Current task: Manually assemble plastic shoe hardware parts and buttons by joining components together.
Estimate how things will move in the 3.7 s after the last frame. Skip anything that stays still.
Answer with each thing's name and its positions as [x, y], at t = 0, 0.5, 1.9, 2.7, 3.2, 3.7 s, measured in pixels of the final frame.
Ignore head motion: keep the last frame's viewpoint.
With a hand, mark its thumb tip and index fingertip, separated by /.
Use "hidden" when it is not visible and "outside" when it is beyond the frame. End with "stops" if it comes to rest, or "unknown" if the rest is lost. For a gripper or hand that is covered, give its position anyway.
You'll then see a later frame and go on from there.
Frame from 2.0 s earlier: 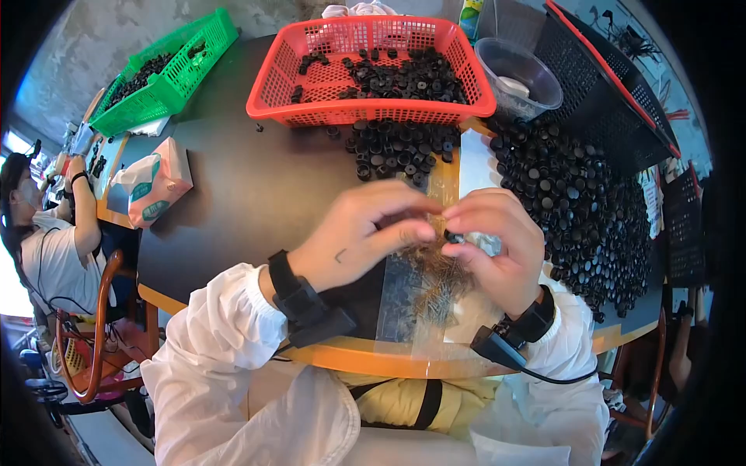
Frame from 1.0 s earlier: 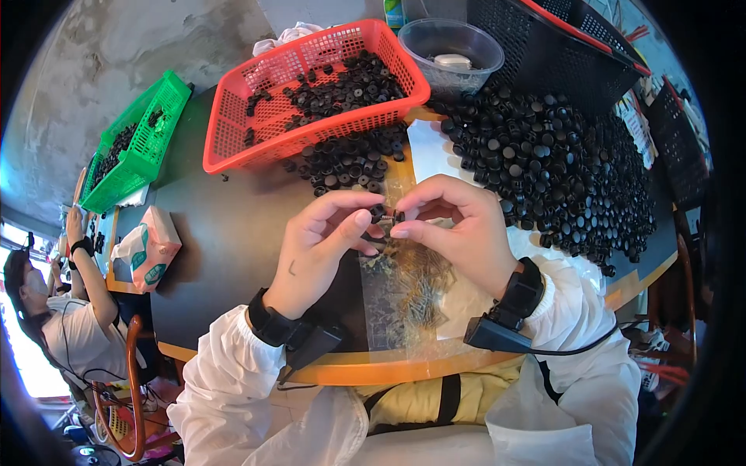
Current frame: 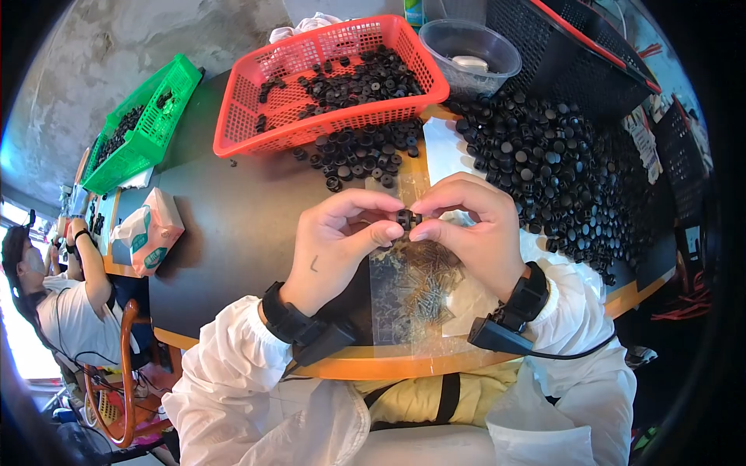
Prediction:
small black plastic button cap: [416, 219] [417, 218] [426, 263] hidden hidden hidden
round black plastic button base: [404, 219] [405, 218] [423, 261] hidden hidden hidden
small black plastic button cap: hidden hidden hidden hidden [418, 149] [445, 183]
left hand: [396, 230]/[397, 205] [396, 230]/[397, 203] [414, 275]/[427, 244] [322, 170]/[326, 160] [384, 222]/[388, 207] [412, 244]/[410, 234]
right hand: [415, 233]/[415, 208] [416, 235]/[419, 207] [412, 297]/[418, 261] [575, 110]/[583, 101] [426, 157]/[422, 144] [450, 194]/[445, 175]

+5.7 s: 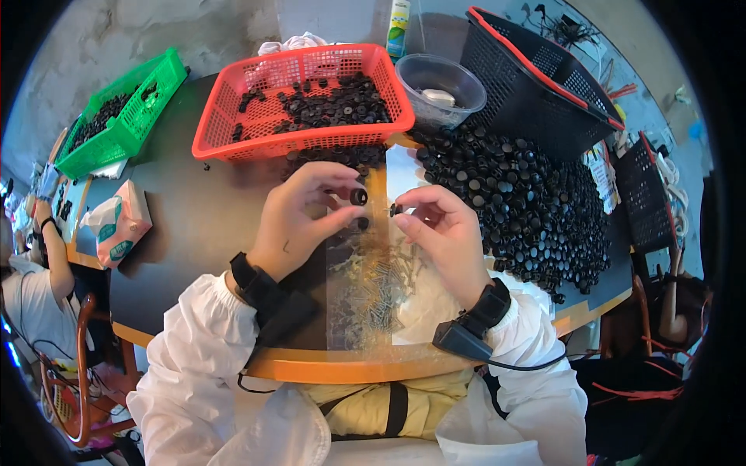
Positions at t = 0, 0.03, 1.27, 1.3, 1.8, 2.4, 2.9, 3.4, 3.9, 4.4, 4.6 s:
small black plastic button cap: [396, 210] [395, 211] [388, 232] [388, 232] [385, 234] [389, 229] [387, 234] [388, 232] [390, 235] [392, 244] [395, 238]
round black plastic button base: [359, 197] [360, 200] [376, 231] [376, 231] [374, 234] [374, 229] [376, 235] [377, 231] [379, 234] stops
left hand: [352, 208]/[351, 183] [356, 214]/[355, 188] [370, 245]/[370, 218] [371, 247]/[370, 220] [374, 252]/[367, 221] [372, 248]/[367, 214] [374, 250]/[369, 221] [375, 247]/[370, 220] [374, 247]/[370, 219] [366, 246]/[370, 228] [371, 248]/[367, 229]
right hand: [404, 212]/[408, 194] [401, 218]/[404, 199] [386, 244]/[391, 223] [386, 246]/[391, 224] [385, 251]/[385, 222] [390, 242]/[392, 219] [389, 245]/[392, 224] [390, 245]/[392, 221] [390, 248]/[394, 226] [391, 256]/[397, 237] [393, 252]/[401, 231]

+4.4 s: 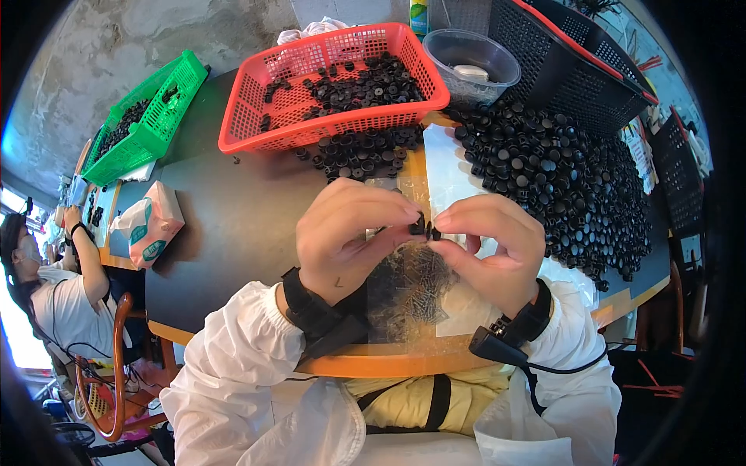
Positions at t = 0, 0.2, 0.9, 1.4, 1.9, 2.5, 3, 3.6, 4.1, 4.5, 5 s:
small black plastic button cap: [434, 232] [437, 225] [433, 227] [432, 225] [432, 226] [433, 223] [429, 238] [443, 276] hidden hidden hidden
round black plastic button base: [417, 224] [418, 225] [421, 225] [418, 224] [419, 224] [420, 222] [424, 238] [443, 275] hidden hidden hidden
left hand: [406, 234]/[410, 215] [412, 236]/[407, 217] [410, 235]/[415, 211] [411, 232]/[413, 211] [411, 234]/[415, 211] [413, 235]/[414, 205] [417, 244]/[427, 219] [435, 285]/[435, 224] [407, 234]/[404, 205] [366, 190]/[368, 181] [398, 242]/[397, 235]
right hand: [434, 244]/[440, 224] [436, 239]/[443, 218] [431, 241]/[440, 218] [431, 241]/[438, 216] [431, 239]/[437, 216] [435, 237]/[437, 213] [422, 261]/[423, 231] [427, 297]/[451, 284] [495, 163]/[510, 151] [530, 113]/[545, 106] [416, 207]/[415, 192]

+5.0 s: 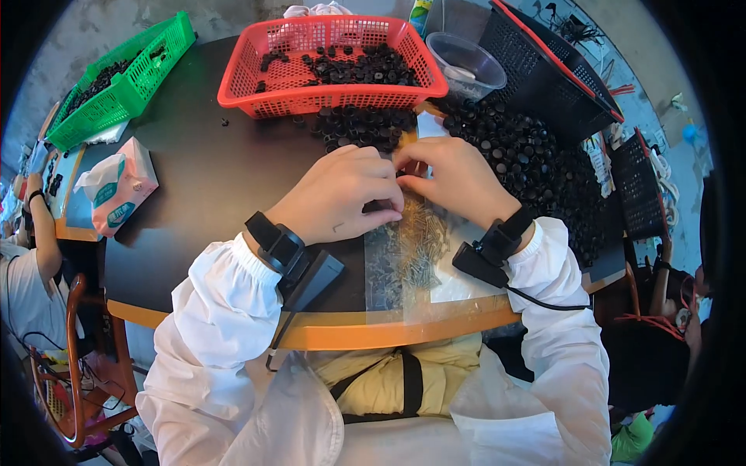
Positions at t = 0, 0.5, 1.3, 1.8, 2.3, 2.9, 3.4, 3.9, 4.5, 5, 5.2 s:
small black plastic button cap: [400, 174] [426, 172] [421, 180] [423, 187] [422, 192] [422, 175] [415, 180] [418, 177] [421, 181] stops
left hand: [391, 214]/[393, 206] [403, 232]/[407, 220] [401, 191]/[396, 162] [409, 198]/[398, 159] [404, 198]/[390, 169] [354, 160]/[351, 132] [360, 156]/[356, 134] [362, 155]/[354, 134] [395, 194]/[406, 164] stops
right hand: [407, 184]/[405, 170] [433, 179]/[429, 162] [427, 188]/[414, 170] [429, 194]/[415, 177] [429, 203]/[419, 180] [427, 186]/[416, 166] [419, 193]/[412, 175] [419, 187]/[416, 171] [422, 194]/[424, 170] stops

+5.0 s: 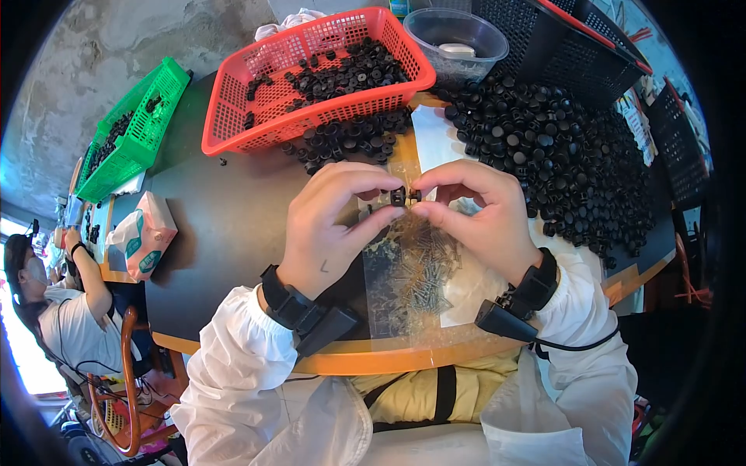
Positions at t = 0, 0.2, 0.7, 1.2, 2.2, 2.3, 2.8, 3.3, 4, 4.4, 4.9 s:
small black plastic button cap: [415, 196] [413, 199] [418, 207] [419, 211] [423, 241] [429, 248] [436, 268] [435, 270] hidden hidden hidden
round black plastic button base: [397, 197] [399, 200] [405, 210] [406, 212] [418, 240] [424, 247] [433, 267] [432, 269] hidden hidden hidden
small black plastic button cap: hidden hidden hidden hidden hidden hidden hidden hidden hidden [408, 126] [417, 140]
left hand: [389, 211]/[390, 183] [390, 212]/[391, 184] [397, 225]/[391, 193] [399, 224]/[395, 196] [405, 245]/[414, 222] [414, 256]/[418, 229] [434, 286]/[432, 256] [428, 288]/[430, 258] [377, 194]/[386, 184] [394, 216]/[402, 206] [398, 220]/[403, 209]
right hand: [419, 212]/[417, 184] [418, 212]/[416, 185] [419, 220]/[422, 194] [417, 225]/[422, 200] [416, 257]/[419, 244] [419, 268]/[419, 253] [429, 290]/[431, 282] [426, 295]/[427, 277] [518, 72]/[544, 82] [414, 134]/[410, 119] [428, 148]/[415, 134]

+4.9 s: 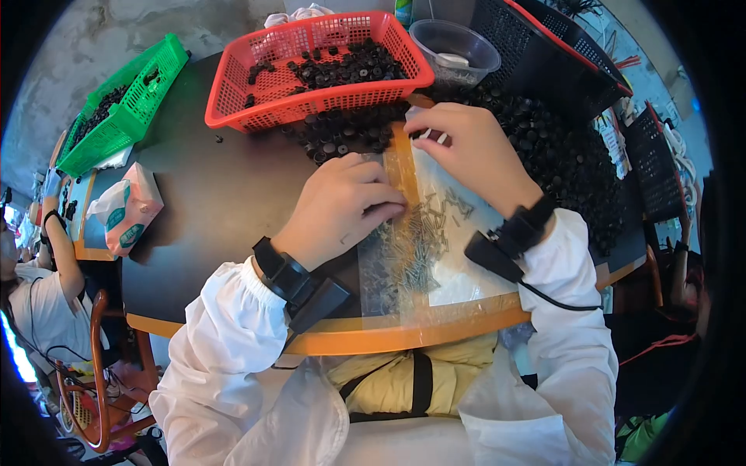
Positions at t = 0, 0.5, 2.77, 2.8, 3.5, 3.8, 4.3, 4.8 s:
small black plastic button cap: [414, 134] [414, 171] [394, 192] [395, 192] [403, 182] [394, 195] [414, 186] [426, 169]
thin metal pin: hidden hidden hidden hidden [371, 175] [383, 179] [406, 186] [416, 166]
left hand: [391, 206]/[396, 195] [406, 219]/[409, 207] [382, 192]/[374, 152] [382, 192]/[374, 152] [363, 170]/[363, 162] [372, 183]/[378, 176] [391, 194]/[399, 177] [345, 146]/[355, 123]
right hand: [424, 142]/[413, 128] [422, 181]/[417, 161] [404, 205]/[396, 186] [401, 208]/[393, 188] [409, 197]/[407, 178] [407, 205]/[399, 182] [418, 199]/[414, 177] [430, 180]/[428, 163]

